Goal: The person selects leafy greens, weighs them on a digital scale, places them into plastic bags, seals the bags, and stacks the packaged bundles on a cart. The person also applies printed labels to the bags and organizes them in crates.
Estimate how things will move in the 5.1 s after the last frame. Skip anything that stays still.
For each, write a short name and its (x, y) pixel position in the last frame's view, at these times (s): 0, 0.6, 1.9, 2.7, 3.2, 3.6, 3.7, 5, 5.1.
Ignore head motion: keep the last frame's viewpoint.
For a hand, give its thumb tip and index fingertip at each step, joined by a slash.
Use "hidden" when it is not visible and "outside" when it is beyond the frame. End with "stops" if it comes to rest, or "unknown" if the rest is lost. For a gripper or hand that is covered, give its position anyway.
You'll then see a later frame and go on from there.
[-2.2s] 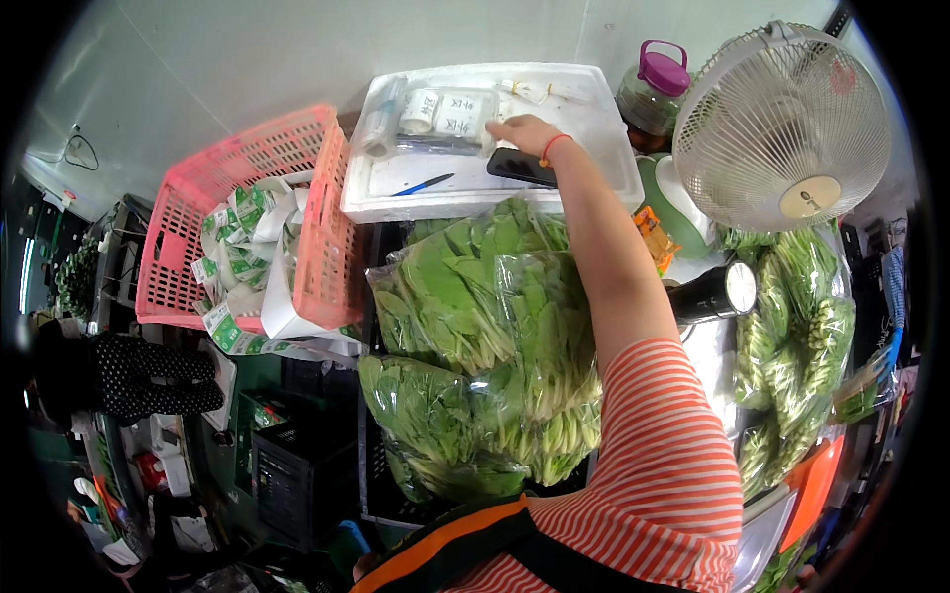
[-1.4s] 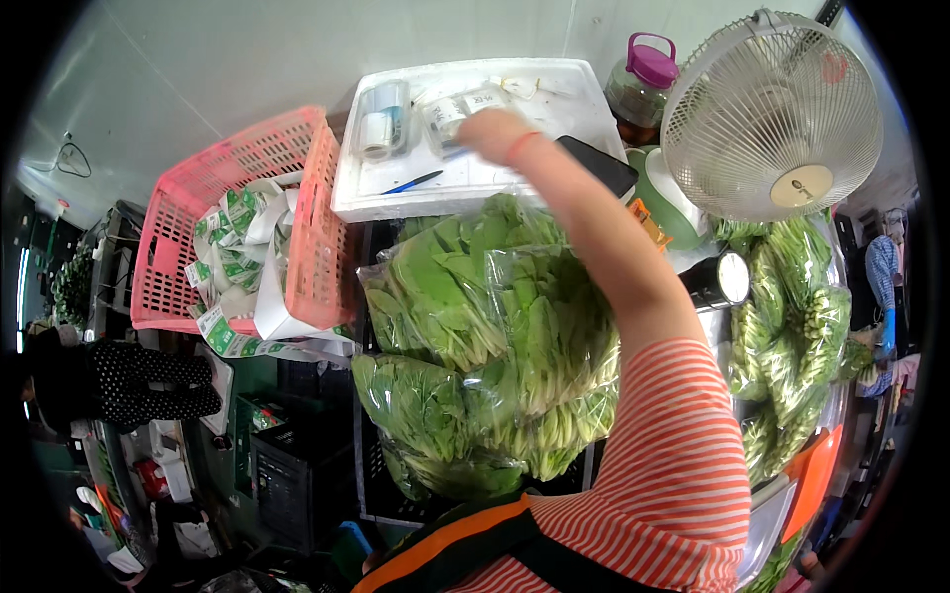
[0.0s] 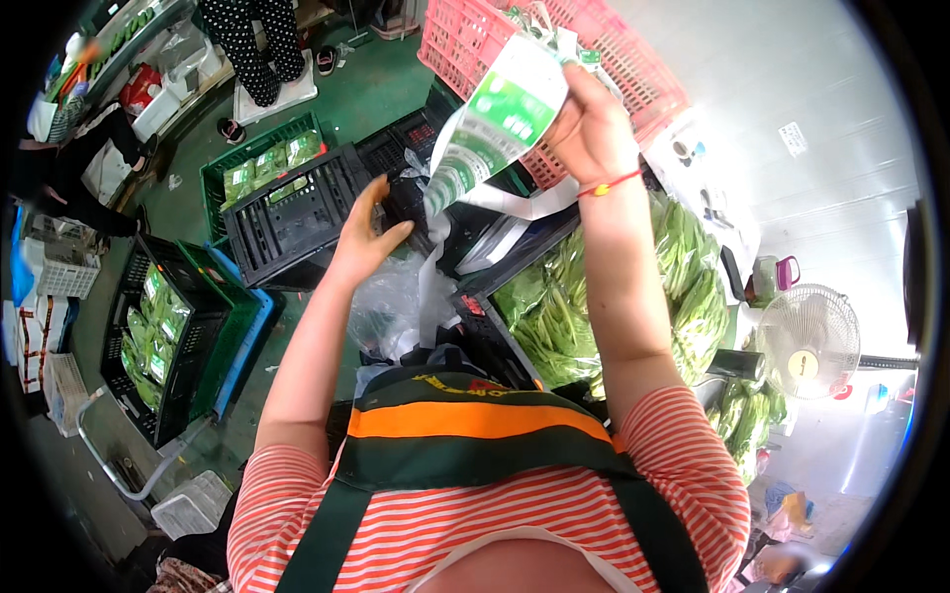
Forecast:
long strip of green and white labels: (497, 119) (492, 235) (428, 359) (506, 348) (445, 415) (426, 423) (423, 421) (471, 365) (493, 386)
left hand: (406, 230)/(384, 185) (385, 324)/(383, 324) (336, 180)/(374, 152) (464, 348)/(473, 320) (413, 402)/(414, 382) (392, 383)/(390, 379) (391, 374)/(392, 374) (416, 329)/(439, 360) (468, 354)/(480, 370)
right hand: (573, 67)/(540, 57) (641, 170)/(639, 151) (515, 498)/(498, 456) (508, 359)/(494, 343) (423, 411)/(422, 383) (414, 398)/(430, 396) (413, 390)/(431, 393) (418, 451)/(425, 445) (407, 451)/(407, 444)

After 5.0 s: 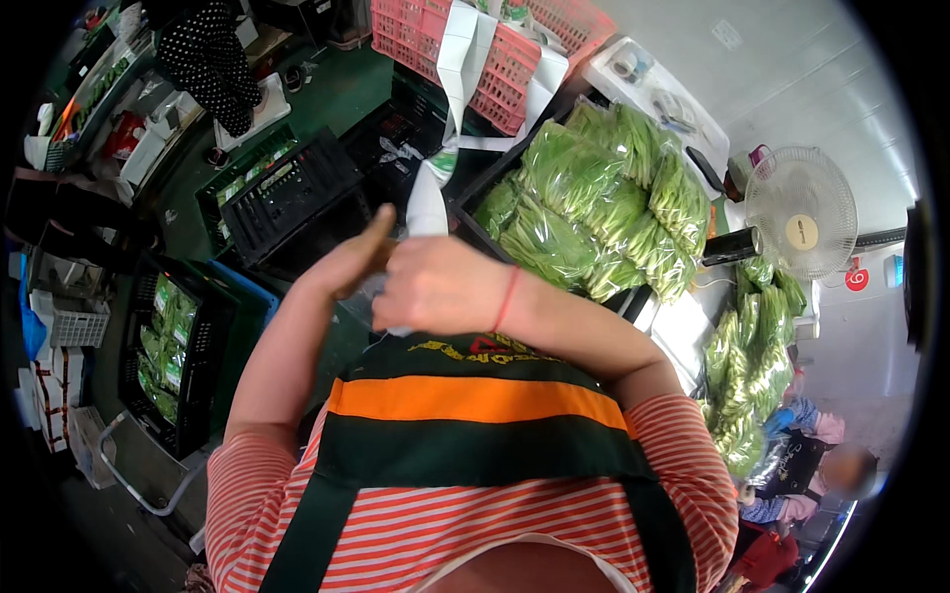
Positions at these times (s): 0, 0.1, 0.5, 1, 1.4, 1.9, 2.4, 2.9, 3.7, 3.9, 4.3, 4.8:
long strip of green and white labels: (427, 208) (452, 225) (440, 217) (424, 209) (414, 202) (415, 197) (408, 204) (400, 203) (404, 195) (422, 195) (420, 188) (430, 198)
left hand: (383, 209)/(415, 250) (430, 217)/(452, 244) (417, 178)/(435, 166) (412, 164)/(423, 146) (396, 158)/(413, 143) (410, 161)/(417, 139) (395, 157)/(403, 136) (389, 155)/(396, 134) (373, 152)/(388, 140) (403, 157)/(421, 145) (391, 128)/(412, 116) (375, 176)/(377, 178)
right hand: (398, 317)/(403, 307) (391, 329)/(389, 317) (473, 239)/(459, 223) (460, 265)/(455, 252) (462, 268)/(460, 263) (458, 261)/(454, 252) (452, 263)/(449, 259) (454, 270)/(450, 266) (452, 273)/(445, 268) (453, 259)/(446, 255) (461, 266)/(455, 263) (481, 230)/(479, 223)

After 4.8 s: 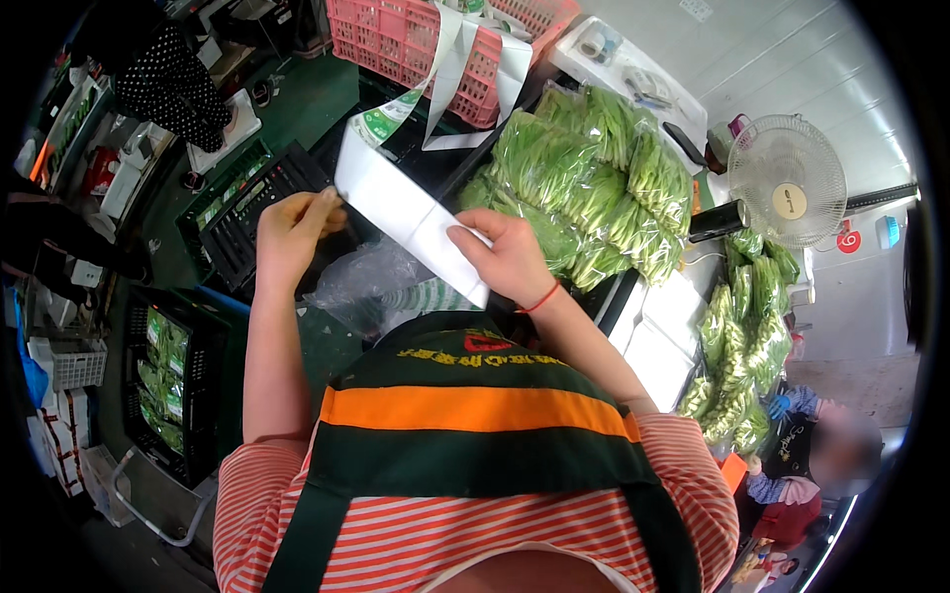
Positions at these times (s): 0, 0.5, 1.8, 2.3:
long strip of green and white labels: (398, 208) (441, 256) (409, 191) (391, 228)
left hand: (339, 192)/(342, 192) (426, 245)/(418, 237) (370, 185)/(371, 162) (368, 208)/(422, 193)
right hand: (453, 236)/(451, 228) (464, 260)/(466, 254) (425, 180)/(422, 176) (409, 338)/(397, 329)

